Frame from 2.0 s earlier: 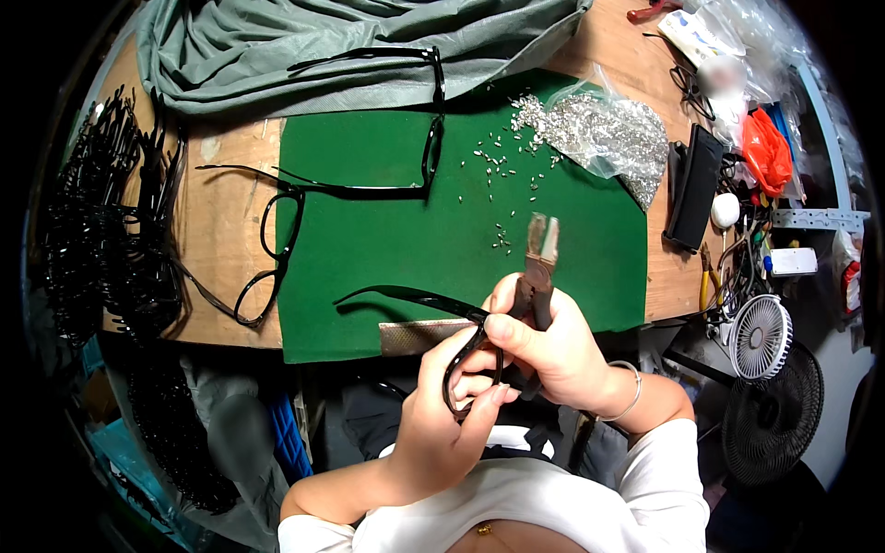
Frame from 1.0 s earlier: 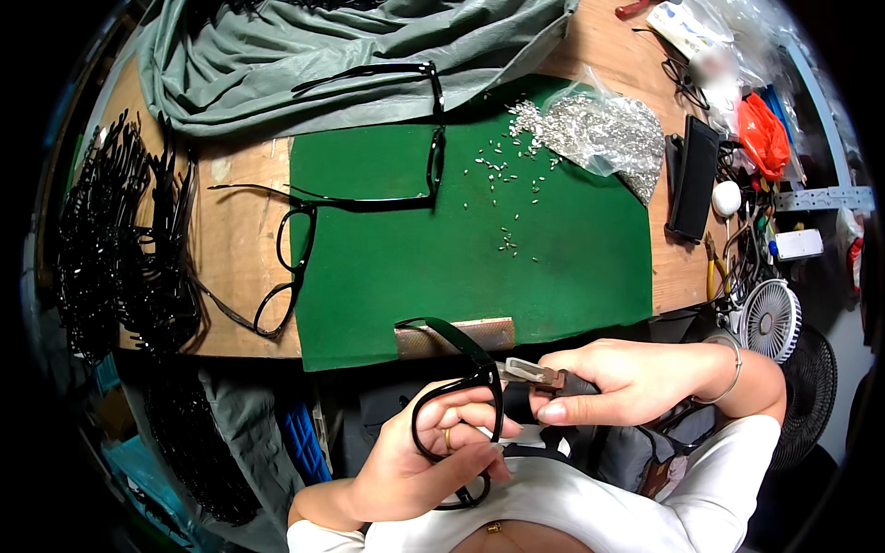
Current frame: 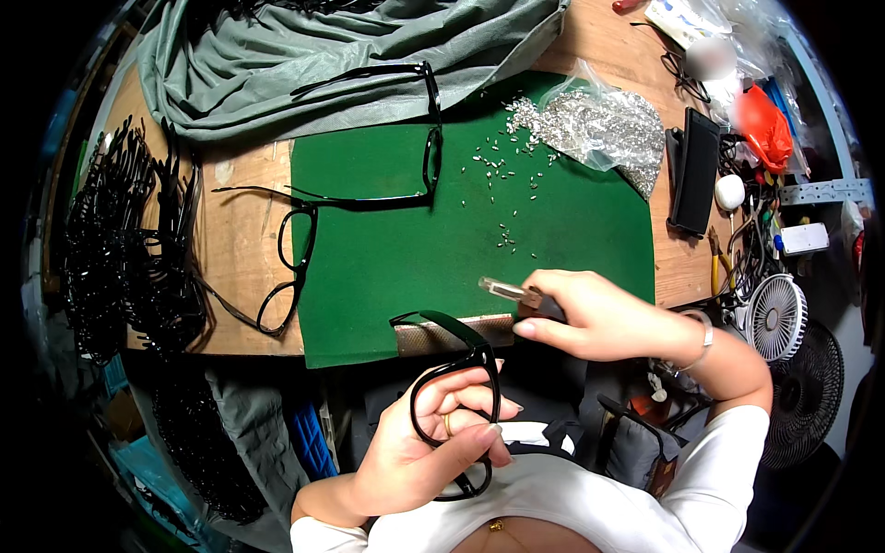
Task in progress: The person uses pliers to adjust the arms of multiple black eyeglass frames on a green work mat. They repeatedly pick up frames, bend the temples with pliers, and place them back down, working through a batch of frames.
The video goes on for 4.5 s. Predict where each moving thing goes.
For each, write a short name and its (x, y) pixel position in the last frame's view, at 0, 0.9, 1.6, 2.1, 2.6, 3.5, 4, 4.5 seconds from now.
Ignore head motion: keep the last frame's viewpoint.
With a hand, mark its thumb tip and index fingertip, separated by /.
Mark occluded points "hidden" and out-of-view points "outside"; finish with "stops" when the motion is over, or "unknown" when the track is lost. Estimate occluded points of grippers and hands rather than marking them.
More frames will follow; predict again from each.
flat-nose pliers with dark handles: (528, 299) (528, 299) (523, 245) (562, 303) (539, 287) (536, 301) (536, 246) (514, 245)
black eyeglass frame: (458, 408) (303, 261) stops
black eyeglass frame: (431, 133) (431, 133) (445, 289) (429, 256) (455, 249) (448, 248) (393, 341) (417, 281)
left hand: (479, 437)/(479, 365) (386, 190)/(356, 166) (505, 406)/(380, 302) (520, 355)/(422, 284) (518, 364)/(424, 264) (522, 381)/(408, 257) (479, 448)/(359, 358) (479, 374)/(394, 304)
right hand: (522, 336)/(529, 313) (523, 323)/(529, 304) (540, 262)/(545, 248) (526, 339)/(536, 325) (512, 346)/(520, 346) (513, 350)/(513, 354) (541, 266)/(540, 249) (530, 267)/(528, 247)

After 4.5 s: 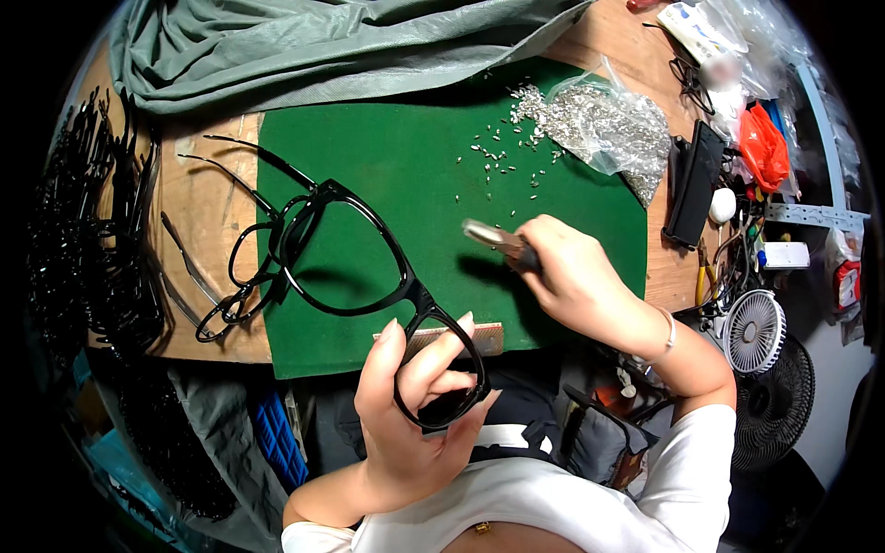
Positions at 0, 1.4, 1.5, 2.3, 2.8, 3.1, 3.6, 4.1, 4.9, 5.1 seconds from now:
flat-nose pliers with dark handles: (512, 246) (526, 415) (526, 414) (520, 261) (501, 248) (549, 307) (534, 290) (555, 356) (534, 386) (529, 290)
black eyeglass frame: (411, 290) (448, 303) (449, 301) (434, 371) (454, 363) (475, 363) (481, 408) (450, 432) (456, 444) (457, 431)
left hand: (473, 392)/(389, 324) (487, 440)/(393, 312) (487, 439)/(392, 312) (474, 445)/(417, 378) (475, 408)/(470, 380) (499, 395)/(473, 332) (507, 436)/(486, 353) (477, 470)/(476, 393) (480, 472)/(487, 400) (481, 467)/(486, 390)
right hand: (528, 272)/(528, 250) (527, 446)/(537, 419) (524, 443)/(537, 416) (529, 286)/(532, 249) (520, 272)/(525, 254) (498, 336)/(508, 323) (512, 342)/(504, 345) (546, 407)/(540, 397) (538, 427)/(554, 393) (533, 342)/(537, 318)

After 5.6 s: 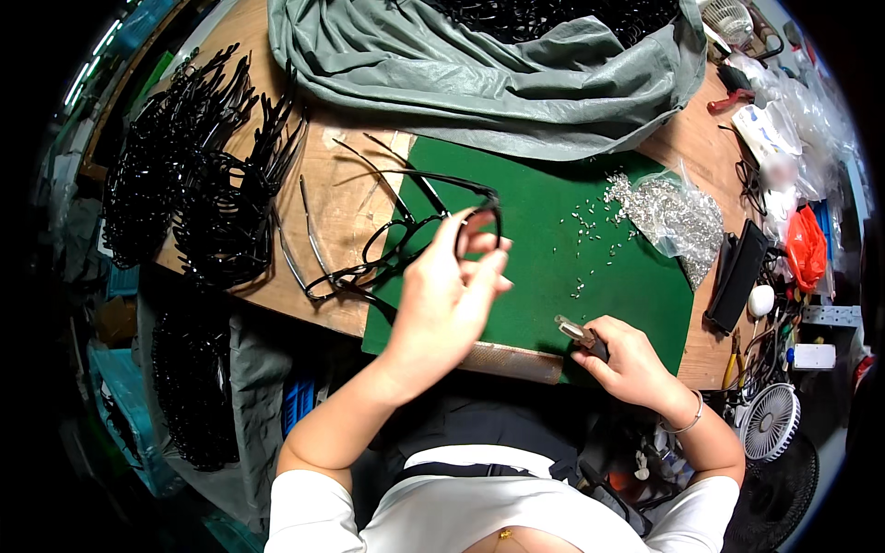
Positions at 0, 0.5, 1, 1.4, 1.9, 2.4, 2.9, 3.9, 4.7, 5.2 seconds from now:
flat-nose pliers with dark handles: (586, 339) (587, 321) (606, 306) (657, 41) (628, 52) (629, 67) (636, 292) (578, 318) (600, 288) (623, 374)
black eyeglass frame: (470, 235) (403, 249) (399, 258) (395, 266) stops
black eyeglass frame: (364, 265) (353, 250) hidden hidden hidden hidden hidden (341, 272) stops
black eyeglass frame: hidden hidden hidden hidden hidden hidden hidden (542, 369) (541, 336) (520, 345)
bunch of black eyeglass frames: hidden hidden outside outside outside (589, 5) (538, 154) stops
gray-green cloth sack: (484, 90) (484, 90) (504, 85) (507, 54) (512, 83) stops
left hand: (500, 258)/(489, 224) (395, 274)/(391, 228) (608, 108)/(610, 77) (599, 25)/(598, 8) outside outside (471, 126)/(444, 80) (530, 464)/(498, 393) (576, 423)/(532, 340) (572, 423)/(521, 371)
right hand: (579, 357)/(588, 339) (579, 340)/(584, 328) (599, 326)/(593, 331) (649, 44)/(641, 68) (614, 31)/(611, 42) (598, 63)/(597, 71) (605, 307)/(602, 302) (605, 324)/(599, 287) (596, 312)/(603, 300) (582, 416)/(583, 400)

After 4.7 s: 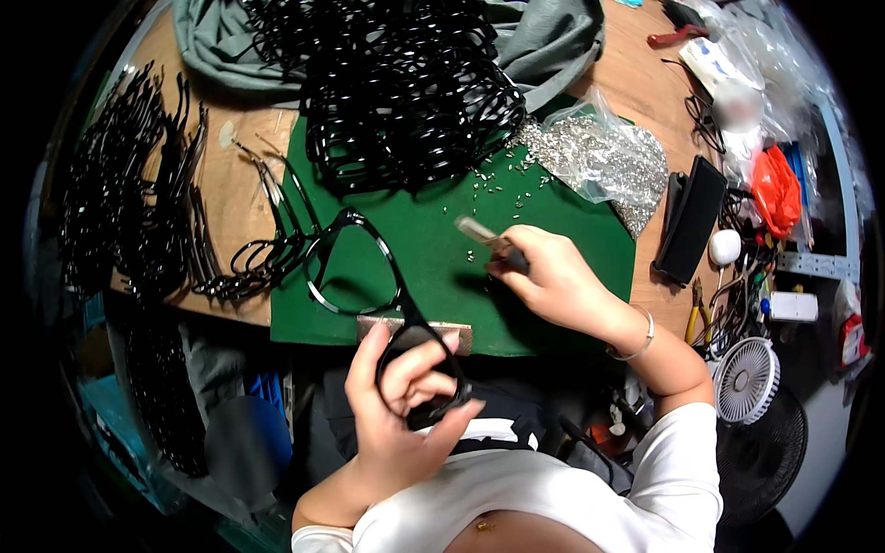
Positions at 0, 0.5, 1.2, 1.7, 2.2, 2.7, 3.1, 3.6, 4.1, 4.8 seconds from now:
flat-nose pliers with dark handles: (501, 249) (512, 353) (475, 367) (495, 419) (511, 381) (516, 268) (480, 263) (503, 280) (477, 275) (478, 370)
black eyeglass frame: (408, 315) (366, 357) (341, 320) (401, 313) (410, 291) (410, 306) (417, 353) (427, 353) (403, 390) (394, 405)
left hand: (473, 406)/(383, 324) (467, 407)/(363, 361) (430, 438)/(349, 305) (451, 443)/(371, 304) (448, 414)/(383, 287) (440, 401)/(386, 318) (429, 377)/(442, 382) (463, 384)/(443, 319) (439, 423)/(434, 338) (414, 439)/(429, 378)
right hand: (499, 276)/(507, 262) (464, 403)/(470, 383) (445, 424)/(444, 414) (485, 459)/(508, 430) (499, 430)/(508, 406) (521, 295)/(524, 277) (502, 281)/(508, 265) (455, 314)/(467, 314) (456, 316)/(454, 332) (460, 406)/(492, 386)

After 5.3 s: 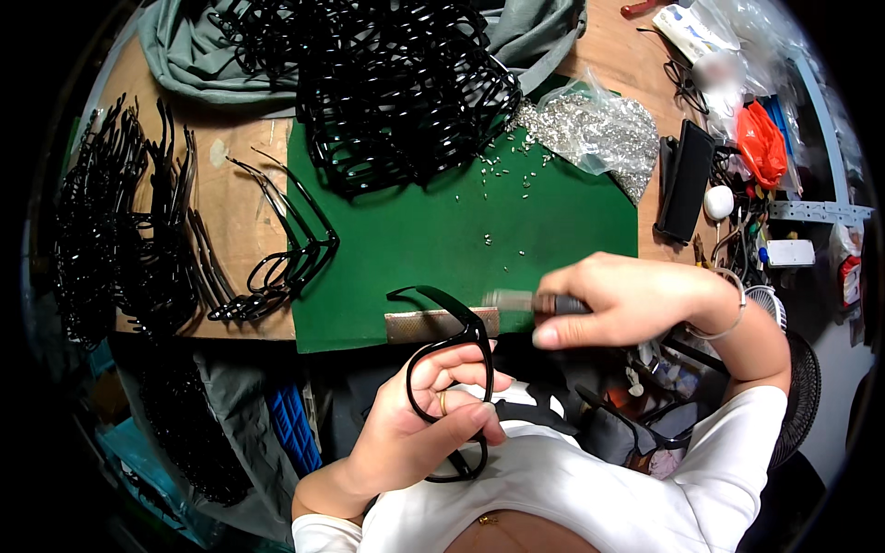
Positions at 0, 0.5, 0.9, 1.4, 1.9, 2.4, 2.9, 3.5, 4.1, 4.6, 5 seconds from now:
flat-nose pliers with dark handles: (543, 303) (526, 277) (542, 275) (565, 290) (496, 257) (590, 297) (585, 276) (577, 289) (542, 356) (525, 301) (520, 243)
black eyeglass frame: (454, 387) (331, 244) (305, 250) (323, 277) stops
black eyeglass frame: hidden hidden hidden (431, 95) (458, 290) (489, 227) (522, 215) (487, 234) (490, 239) (487, 291) (489, 340)
left hand: (480, 413)/(479, 345) (355, 270)/(342, 239) (308, 263)/(287, 232) (474, 82)/(457, 83) (477, 400)/(412, 321) (531, 342)/(468, 242) (551, 342)/(490, 224) (533, 379)/(435, 243) (520, 369)/(442, 241) (511, 415)/(453, 295) (501, 420)/(485, 340)
right hand: (538, 337)/(545, 315) (520, 300)/(526, 284) (529, 300)/(535, 286) (559, 310)/(564, 295) (516, 272)/(520, 258) (553, 319)/(553, 311) (555, 324)/(555, 323) (557, 357)/(545, 342) (544, 388)/(567, 358) (536, 319)/(539, 263) (535, 263)/(540, 248)

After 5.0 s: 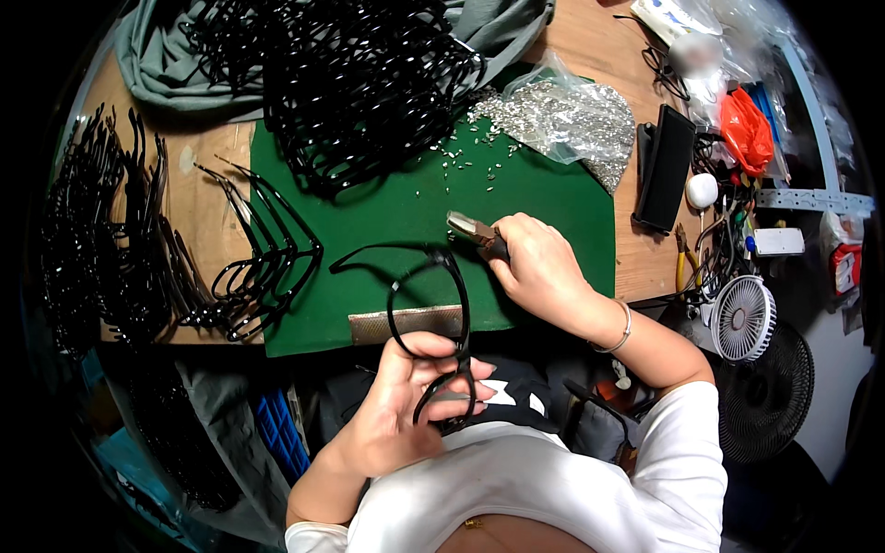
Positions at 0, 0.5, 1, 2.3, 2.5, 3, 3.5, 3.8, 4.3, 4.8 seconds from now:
flat-nose pliers with dark handles: (484, 236) (506, 271) (495, 248) (509, 349) (511, 337) (494, 257) (491, 256) (496, 250) (481, 246) (500, 285)
black eyeglass frame: (286, 283) (286, 283) (286, 283) (286, 283) (286, 283) (286, 283) (288, 316) (167, 270) hidden hidden
black eyeglass frame: (445, 339) (451, 335) (455, 364) (435, 398) (434, 389) (369, 285) (306, 303) (193, 248) hidden hidden
left hand: (462, 421)/(442, 339) (479, 362)/(452, 305) (481, 389)/(463, 315) (457, 419)/(460, 361) (457, 414)/(459, 350) (392, 318)/(372, 265) (298, 326)/(273, 315) (141, 293)/(130, 261) (219, 194)/(223, 169) (363, 122)/(352, 115)
right hand: (501, 256)/(505, 241) (470, 301)/(479, 295) (470, 306)/(485, 308) (500, 383)/(531, 357) (511, 372)/(524, 340) (491, 285)/(493, 263) (485, 280)/(491, 256) (486, 278)/(493, 255) (478, 275)/(485, 247) (507, 296)/(501, 280)

